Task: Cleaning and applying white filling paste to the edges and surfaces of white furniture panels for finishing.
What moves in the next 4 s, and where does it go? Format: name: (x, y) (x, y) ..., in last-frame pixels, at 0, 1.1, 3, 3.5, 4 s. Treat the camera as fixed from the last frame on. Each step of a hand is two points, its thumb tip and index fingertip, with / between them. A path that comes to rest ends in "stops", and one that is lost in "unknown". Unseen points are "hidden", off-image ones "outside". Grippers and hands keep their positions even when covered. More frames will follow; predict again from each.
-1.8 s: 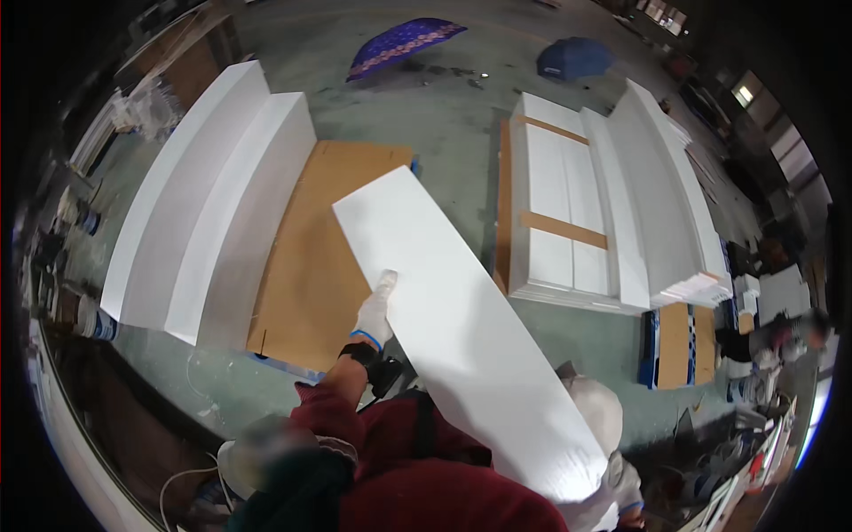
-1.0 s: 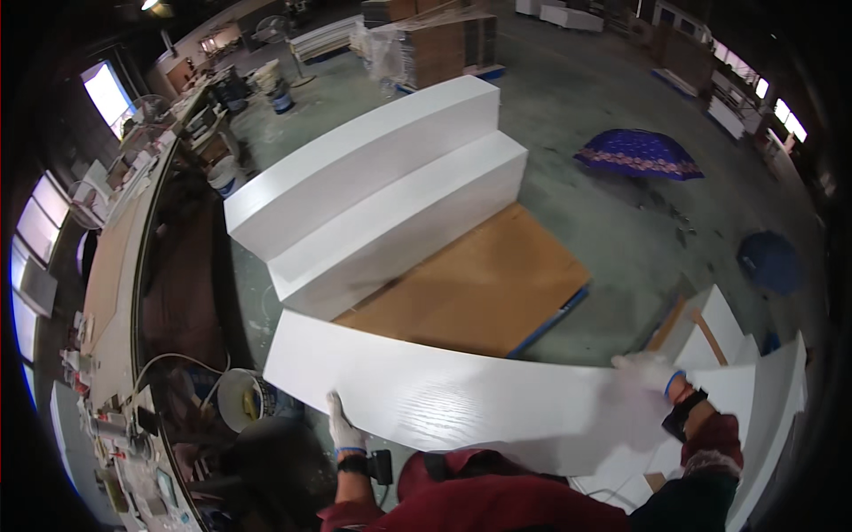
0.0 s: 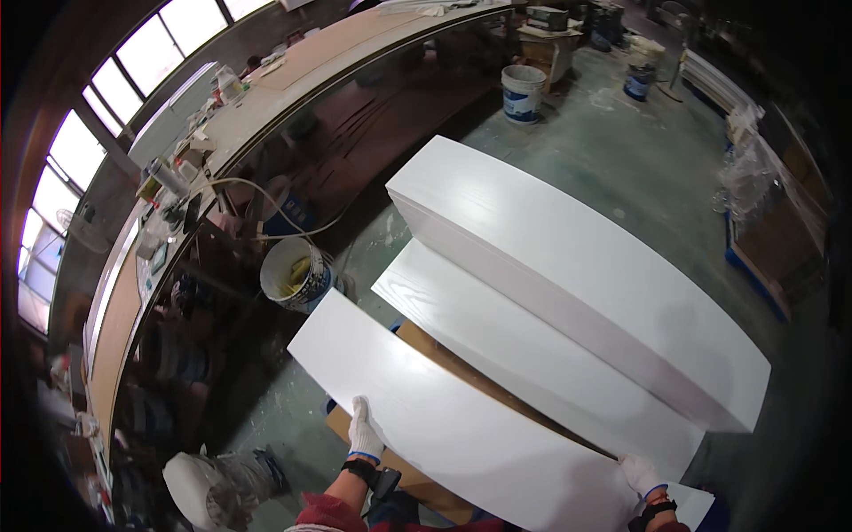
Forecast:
long white wood-grain panel: (466, 436) (506, 382) (543, 406) (553, 362) (553, 362)
left hand: (359, 395)/(373, 393) (412, 344)/(419, 349) (346, 254)/(348, 256) (366, 299)/(359, 291) (325, 502)/(325, 506)
right hand: (621, 463)/(621, 463) (632, 484)/(615, 489) (700, 478)/(686, 492) outside outside

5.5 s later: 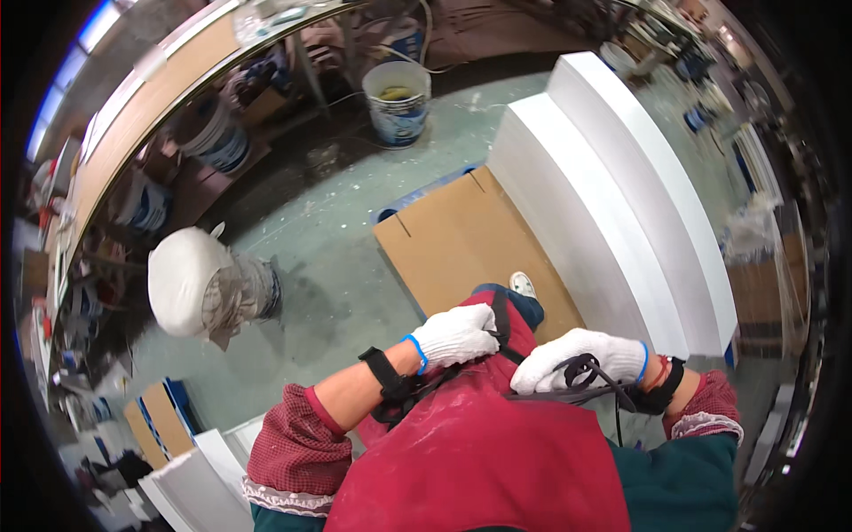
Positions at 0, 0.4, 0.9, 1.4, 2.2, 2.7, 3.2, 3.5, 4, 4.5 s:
bundle of long white panels: hidden hidden (276, 519) (276, 519) (276, 519) (276, 519) (276, 519) (276, 519) (263, 468) (272, 482)
left hand: (495, 347)/(485, 336) (499, 325)/(489, 311) (496, 322)/(493, 307) (405, 267)/(403, 259) (193, 292)/(195, 285) (151, 358)/(156, 354) (239, 451)/(240, 446) (245, 431)/(251, 432) (263, 459)/(273, 454) (259, 467)/(270, 462)
right hand: (554, 382)/(537, 378) (511, 339)/(522, 335) (491, 271)/(494, 257) (393, 216)/(390, 206) (195, 244)/(197, 244) (152, 284)/(157, 285) (186, 393)/(187, 388) (224, 438)/(222, 428) (226, 452)/(216, 439) (219, 453)/(218, 445)

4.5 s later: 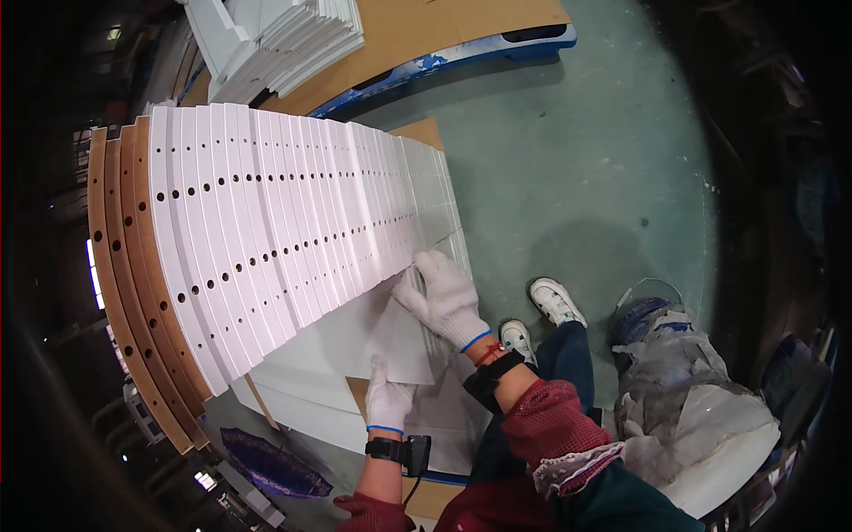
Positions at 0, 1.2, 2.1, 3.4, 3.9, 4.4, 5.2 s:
bundle of long white panels: (349, 343) (350, 340) (345, 339) (321, 417) (301, 446) (338, 481) outside
left hand: (377, 356)/(388, 349) (371, 373)/(399, 352) (370, 368)/(387, 355) (516, 450)/(501, 430) (332, 407)/(352, 385) (350, 450)/(372, 426) (396, 502)/(418, 456)
right hand: (401, 290)/(422, 269) (442, 276)/(435, 260) (425, 276)/(410, 270) (456, 410)/(481, 377) (570, 497)/(584, 463) outside outside

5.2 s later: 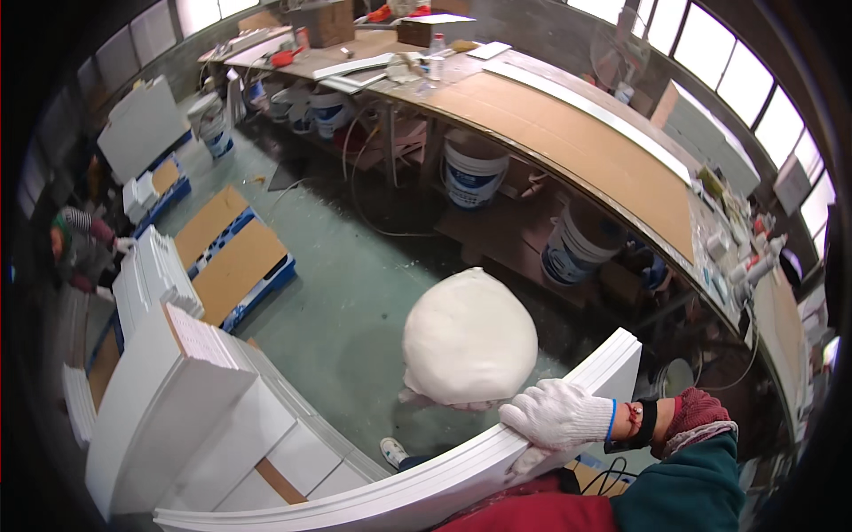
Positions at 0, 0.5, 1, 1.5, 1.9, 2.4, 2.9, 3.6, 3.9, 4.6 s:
bundle of long white panels: (419, 492) (562, 443) (573, 305) (570, 188) (565, 173) (553, 175) (570, 175) (608, 190) (595, 181) (559, 163)
left hand: (292, 476)/(300, 459) (417, 473)/(395, 449) (482, 321)/(488, 300) (534, 202)/(541, 211) (548, 183)/(551, 198) (545, 186)/(544, 203) (569, 168)/(570, 188) (434, 141)/(424, 127) (445, 122)/(434, 123) (444, 129)/(437, 133)
right hand: (519, 467)/(526, 418) (681, 405)/(682, 363) (698, 360)/(711, 322) (699, 283)/(701, 265) (687, 244)/(688, 243) (673, 226)/(671, 232) (671, 219)/(671, 226) (673, 233)/(684, 229) (651, 233)/(661, 225) (658, 243)/(665, 236)

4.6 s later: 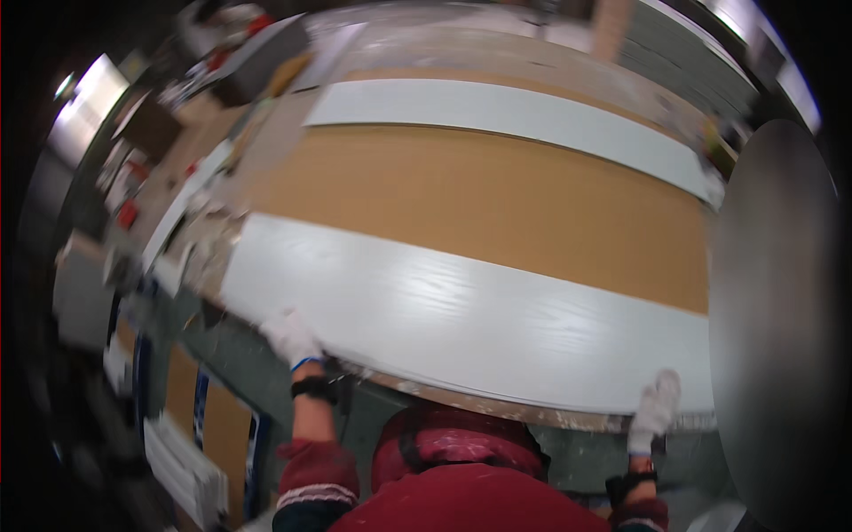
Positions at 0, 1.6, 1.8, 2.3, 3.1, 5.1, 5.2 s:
bundle of long white panels: (479, 319) (292, 297) (292, 297) (313, 281) (421, 327) (659, 352) (659, 352)
beige cloth rag: (206, 226) (202, 213) (193, 218) (471, 318) (640, 402) (255, 269) (257, 282)
left hand: (292, 307)/(289, 313) (275, 319)/(291, 339) (254, 323)/(264, 329) (243, 293)/(241, 287) (235, 276)/(237, 282) (222, 286)/(236, 278) (217, 291)/(232, 282)
right hand: (652, 393)/(665, 377) (208, 211)/(212, 180) (195, 204)/(197, 187) (492, 307)/(481, 285) (646, 386)/(661, 365) (266, 273)/(259, 253) (272, 286)/(263, 269)

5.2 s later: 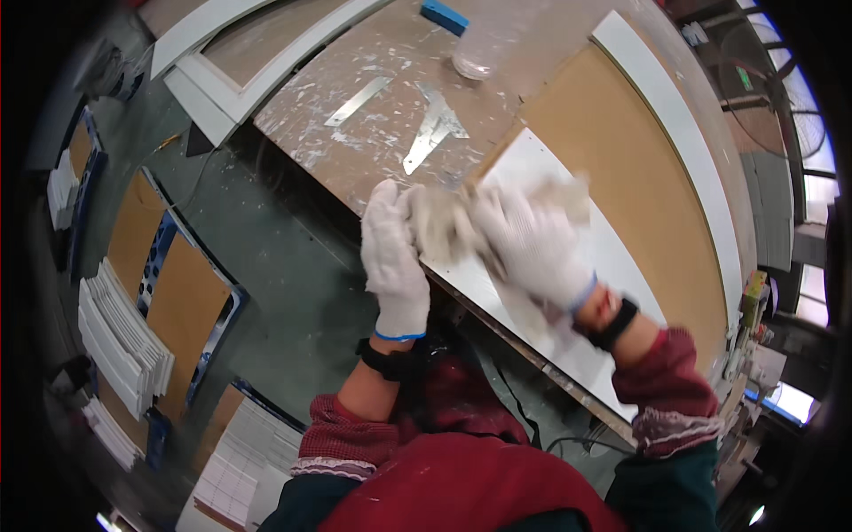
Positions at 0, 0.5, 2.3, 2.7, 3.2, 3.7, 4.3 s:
beige cloth rag: (479, 233) (458, 285) (655, 424) (655, 416) (675, 408) (649, 431) (651, 440)
left hand: (378, 208)/(387, 184) (294, 250)/(323, 221) (652, 383)/(680, 339) (647, 394)/(673, 354) (644, 407)/(671, 364) (640, 408)/(674, 366) unknown
right hand: (496, 246)/(489, 209) (465, 303)/(448, 283) (652, 419)/(649, 421) (654, 417)/(655, 414) (671, 408)/(674, 407) (647, 433)/(648, 431) (650, 447)/(651, 443)

